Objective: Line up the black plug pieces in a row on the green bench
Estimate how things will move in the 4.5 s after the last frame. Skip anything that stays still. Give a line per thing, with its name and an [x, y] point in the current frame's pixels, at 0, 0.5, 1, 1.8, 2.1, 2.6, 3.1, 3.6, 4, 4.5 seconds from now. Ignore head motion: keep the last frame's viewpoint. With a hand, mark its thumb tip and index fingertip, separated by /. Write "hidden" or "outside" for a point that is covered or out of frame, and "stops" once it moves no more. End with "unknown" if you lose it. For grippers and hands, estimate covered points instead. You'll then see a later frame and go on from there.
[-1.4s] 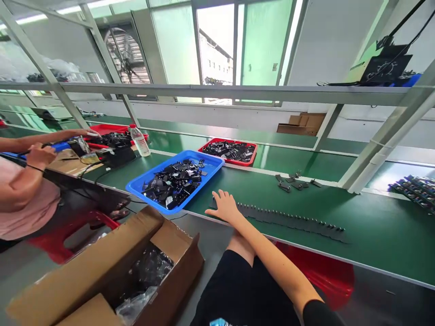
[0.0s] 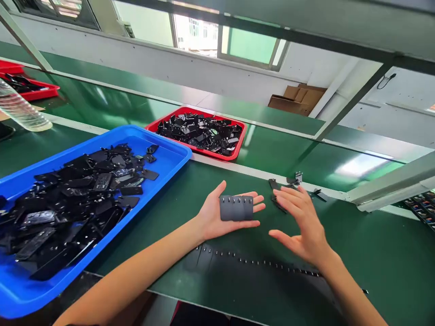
bunch of three black plug pieces: [237, 207] [226, 196] [225, 195] [227, 198] [223, 204] [139, 164] hidden hidden hidden hidden
bunch of three black plug pieces: [207, 258] [207, 258] [207, 258] [207, 258] [207, 258] [207, 258] [201, 261] [184, 292] [239, 211] [238, 216]
left hand: [227, 181]/[255, 194] [216, 171]/[244, 181] [215, 170]/[243, 181] [216, 173]/[246, 185] [216, 181]/[230, 188] [124, 168]/[154, 152] [148, 165]/[175, 164] [185, 172]/[206, 179] [235, 182]/[261, 196] [235, 190]/[256, 201]
right hand: [269, 231]/[277, 202] [283, 238]/[284, 222] [281, 236]/[284, 222] [266, 234]/[270, 208] [225, 213]/[215, 187] [204, 130]/[210, 111] [174, 288]/[197, 236] outside/[178, 275] [220, 227]/[237, 200] [225, 233]/[235, 198]

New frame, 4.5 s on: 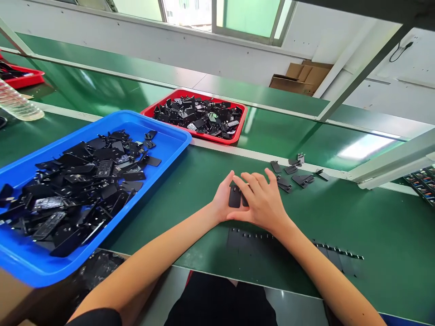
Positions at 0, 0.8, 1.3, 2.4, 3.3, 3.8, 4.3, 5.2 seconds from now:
bunch of three black plug pieces: [239, 196] [245, 194] [243, 192] [238, 184] [237, 182] [238, 184] [238, 182] [232, 175]
left hand: [236, 171]/[257, 181] [234, 165]/[264, 179] [232, 165]/[262, 177] [223, 159]/[255, 170] [221, 158]/[254, 167] [223, 159]/[256, 170] [220, 159]/[252, 167] [201, 151]/[240, 151]
right hand: [227, 210]/[236, 178] [311, 192]/[295, 183] [312, 192]/[293, 184] [316, 192]/[292, 183] [312, 192]/[289, 183] [311, 192]/[289, 183] [308, 192]/[288, 184] [302, 193]/[284, 185]

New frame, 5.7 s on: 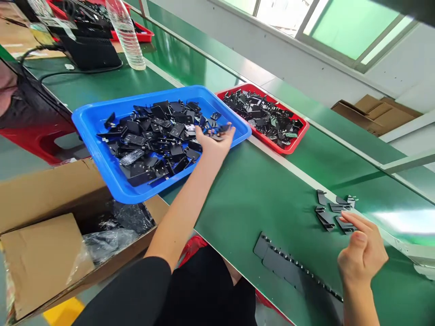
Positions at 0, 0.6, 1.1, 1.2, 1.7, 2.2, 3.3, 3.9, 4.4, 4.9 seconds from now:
bunch of three black plug pieces: [270, 255] [264, 245] [266, 250] [277, 228] [328, 204] [315, 200] [366, 213] [376, 214] [378, 207] [380, 207]
left hand: [194, 125]/[212, 121] [258, 132]/[271, 140] [273, 162]/[295, 176] [282, 173]/[306, 191] [334, 170]/[353, 191] [328, 169]/[361, 193] [355, 171]/[404, 206] [365, 166]/[401, 198] [380, 159]/[421, 191] [380, 157]/outside
right hand: [360, 231]/[340, 215] [242, 251]/[263, 227] [245, 259]/[263, 234] [258, 237]/[275, 215] [311, 205]/[327, 184] [294, 210]/[312, 187] [378, 235]/[400, 198] [404, 247]/outside [408, 239]/outside [401, 236]/outside

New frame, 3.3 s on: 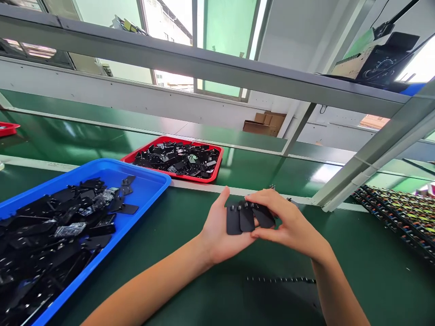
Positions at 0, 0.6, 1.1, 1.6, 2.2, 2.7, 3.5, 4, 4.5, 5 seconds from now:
bunch of three black plug pieces: [247, 217] [249, 216] [245, 212] [244, 212] [244, 214] [242, 213] [244, 214] [246, 217] [192, 192] hidden
left hand: [232, 189]/[256, 202] [233, 185]/[255, 196] [232, 179]/[260, 187] [230, 179]/[263, 187] [231, 178]/[266, 186] [232, 180]/[264, 186] [233, 184]/[264, 191] [235, 191]/[252, 202] [183, 181]/[192, 181] [71, 161]/[93, 156]
right hand: [252, 232]/[245, 202] [265, 231]/[256, 198] [264, 224]/[259, 196] [262, 224]/[261, 192] [261, 233]/[265, 186] [262, 228]/[261, 193] [259, 226]/[260, 193] [249, 228]/[242, 201] [232, 208]/[229, 194] [211, 176]/[213, 165]

